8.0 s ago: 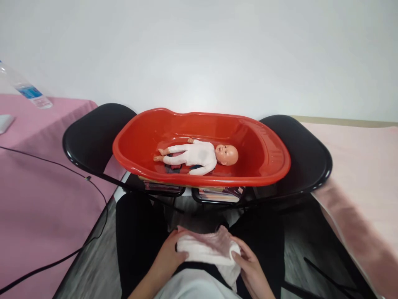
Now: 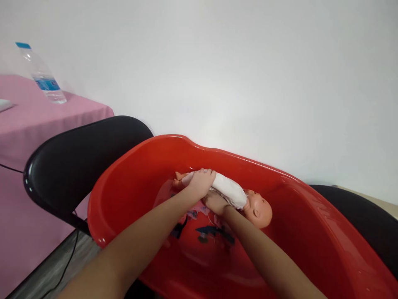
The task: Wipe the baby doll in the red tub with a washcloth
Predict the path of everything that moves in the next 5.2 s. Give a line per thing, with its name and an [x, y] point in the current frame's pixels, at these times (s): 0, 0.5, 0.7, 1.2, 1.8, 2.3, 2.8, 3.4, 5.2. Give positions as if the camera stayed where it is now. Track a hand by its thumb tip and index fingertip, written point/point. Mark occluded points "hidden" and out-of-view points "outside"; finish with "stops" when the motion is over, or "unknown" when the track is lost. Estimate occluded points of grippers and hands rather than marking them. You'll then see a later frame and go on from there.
baby doll with white body: [222, 188] [222, 189] [224, 188] [221, 191] [222, 190] [222, 190] [223, 196] [219, 201] hidden
pale pink washcloth: hidden hidden hidden [218, 203] [242, 211] [249, 213] [259, 228] [253, 211] [229, 219]
left hand: [208, 180]/[212, 178] [209, 182]/[212, 180] [210, 183]/[212, 180] [209, 184]/[212, 181] [209, 186]/[212, 182] [208, 187]/[212, 181] [208, 196]/[211, 190] [201, 206]/[208, 201] unknown

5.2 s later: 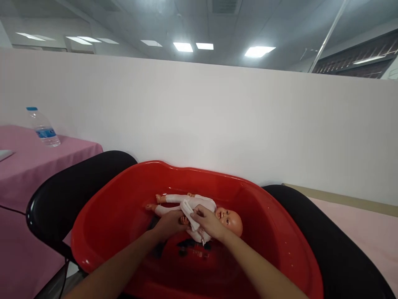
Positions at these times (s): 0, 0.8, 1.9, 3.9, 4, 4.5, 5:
right hand: [189, 214]/[195, 218] [187, 230]/[185, 220] [210, 214]/[201, 210] [190, 225]/[185, 215] [190, 225]/[185, 215] [192, 217]/[189, 223] [183, 225]/[186, 216]

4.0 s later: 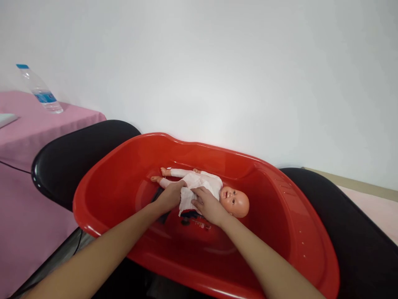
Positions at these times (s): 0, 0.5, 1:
right hand: [193, 201]/[188, 191] [196, 194]/[193, 199] [186, 200]/[190, 192]

